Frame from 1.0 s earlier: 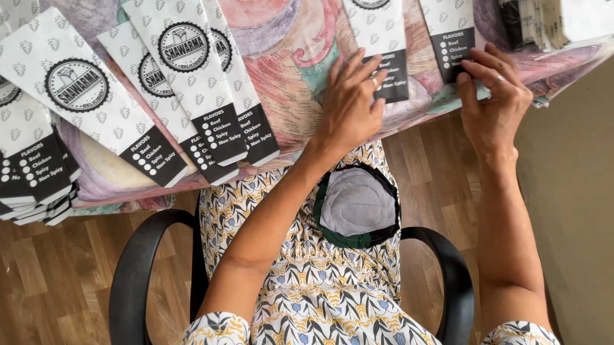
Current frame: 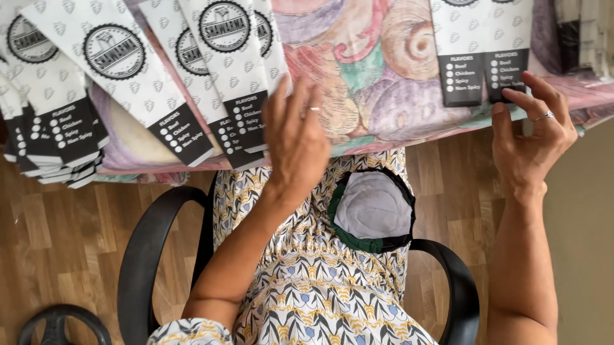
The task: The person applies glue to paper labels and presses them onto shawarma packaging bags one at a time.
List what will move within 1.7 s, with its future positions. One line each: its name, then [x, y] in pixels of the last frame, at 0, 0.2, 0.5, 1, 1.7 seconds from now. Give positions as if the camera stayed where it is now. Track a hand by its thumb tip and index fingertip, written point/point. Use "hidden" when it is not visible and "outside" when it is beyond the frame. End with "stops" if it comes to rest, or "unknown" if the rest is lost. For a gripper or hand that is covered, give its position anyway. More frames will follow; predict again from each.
white and black shawarma bag: [231, 56] [262, 53] [309, 42] [275, 51] [275, 51]
white and black shawarma bag: [272, 58] [304, 49] [348, 42] [346, 49] [344, 52]
left hand: [317, 122]/[321, 88] [319, 123]/[327, 83] [330, 108]/[338, 72] [347, 135]/[348, 127] [346, 121]/[344, 120]
right hand: [502, 99]/[505, 91] [435, 102]/[438, 94] [342, 147]/[341, 121] [355, 134]/[357, 122] [355, 120]/[365, 122]

